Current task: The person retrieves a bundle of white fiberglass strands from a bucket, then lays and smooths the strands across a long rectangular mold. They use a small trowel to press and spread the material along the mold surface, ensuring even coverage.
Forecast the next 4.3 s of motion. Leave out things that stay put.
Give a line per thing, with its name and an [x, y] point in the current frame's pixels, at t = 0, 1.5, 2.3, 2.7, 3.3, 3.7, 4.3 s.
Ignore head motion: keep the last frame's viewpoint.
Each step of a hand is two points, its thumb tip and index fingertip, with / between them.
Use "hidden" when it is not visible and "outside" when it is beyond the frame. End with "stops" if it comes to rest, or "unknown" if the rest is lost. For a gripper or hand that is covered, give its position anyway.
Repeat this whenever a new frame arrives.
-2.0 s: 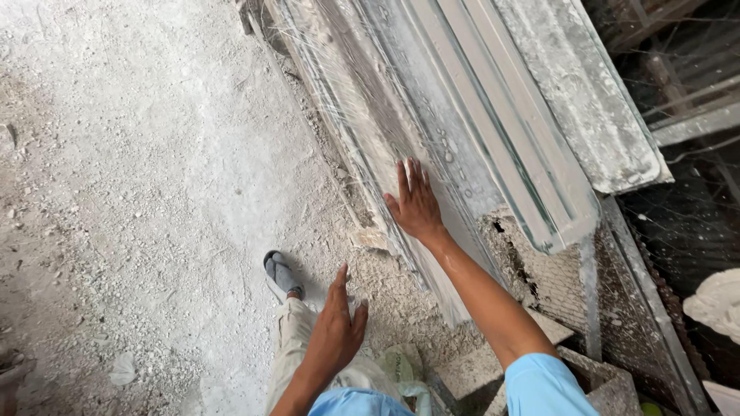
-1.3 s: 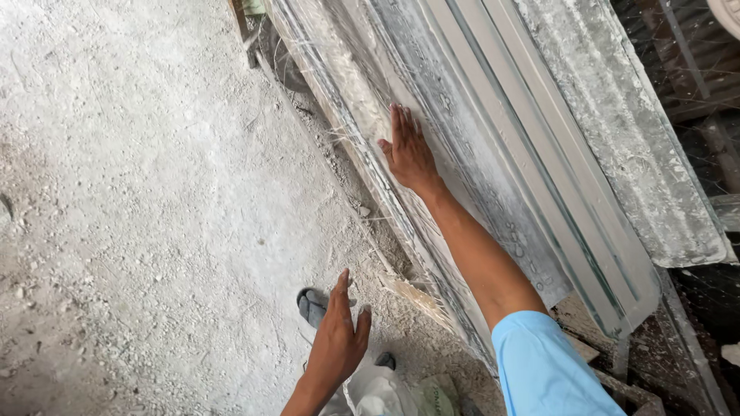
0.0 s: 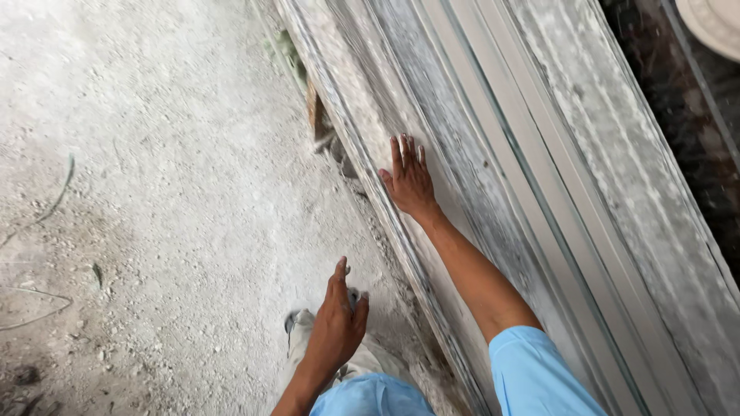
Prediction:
white fiberglass strands: [399, 185] outside outside outside outside outside outside
left hand: [365, 296]/[342, 259] outside outside outside outside outside outside
right hand: [379, 170]/[394, 136] outside outside outside outside outside outside

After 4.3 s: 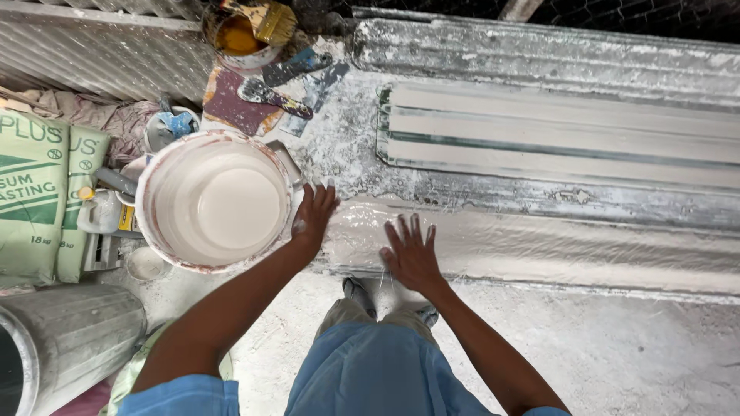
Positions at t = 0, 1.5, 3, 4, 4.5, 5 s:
white fiberglass strands: [509, 248] [552, 264] [624, 257] outside outside outside
left hand: [313, 220]/[337, 196] [383, 224]/[415, 215] [619, 233]/[635, 225] outside outside outside
right hand: [384, 250]/[391, 223] [447, 243]/[476, 232] [651, 283]/[675, 273] outside outside outside

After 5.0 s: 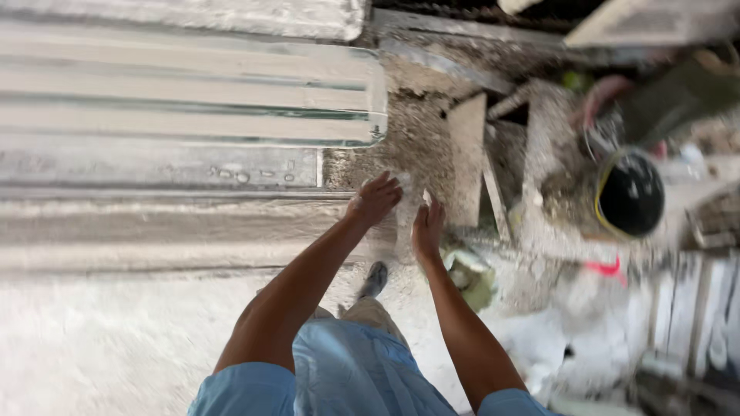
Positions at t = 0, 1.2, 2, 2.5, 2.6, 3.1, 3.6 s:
white fiberglass strands: [208, 229] [176, 233] [195, 233] [203, 234] [206, 232] [212, 236] [199, 238]
left hand: [389, 208]/[402, 194] [273, 209]/[260, 193] [395, 229]/[397, 199] [393, 224]/[393, 220] [385, 226]/[384, 223] [377, 237]/[370, 227] [394, 245]/[381, 226]
right hand: [424, 206]/[429, 191] [412, 193]/[411, 182] [401, 199]/[398, 198] [427, 215]/[423, 210] [415, 220]/[411, 202] [395, 228]/[387, 207] [390, 219]/[395, 212]

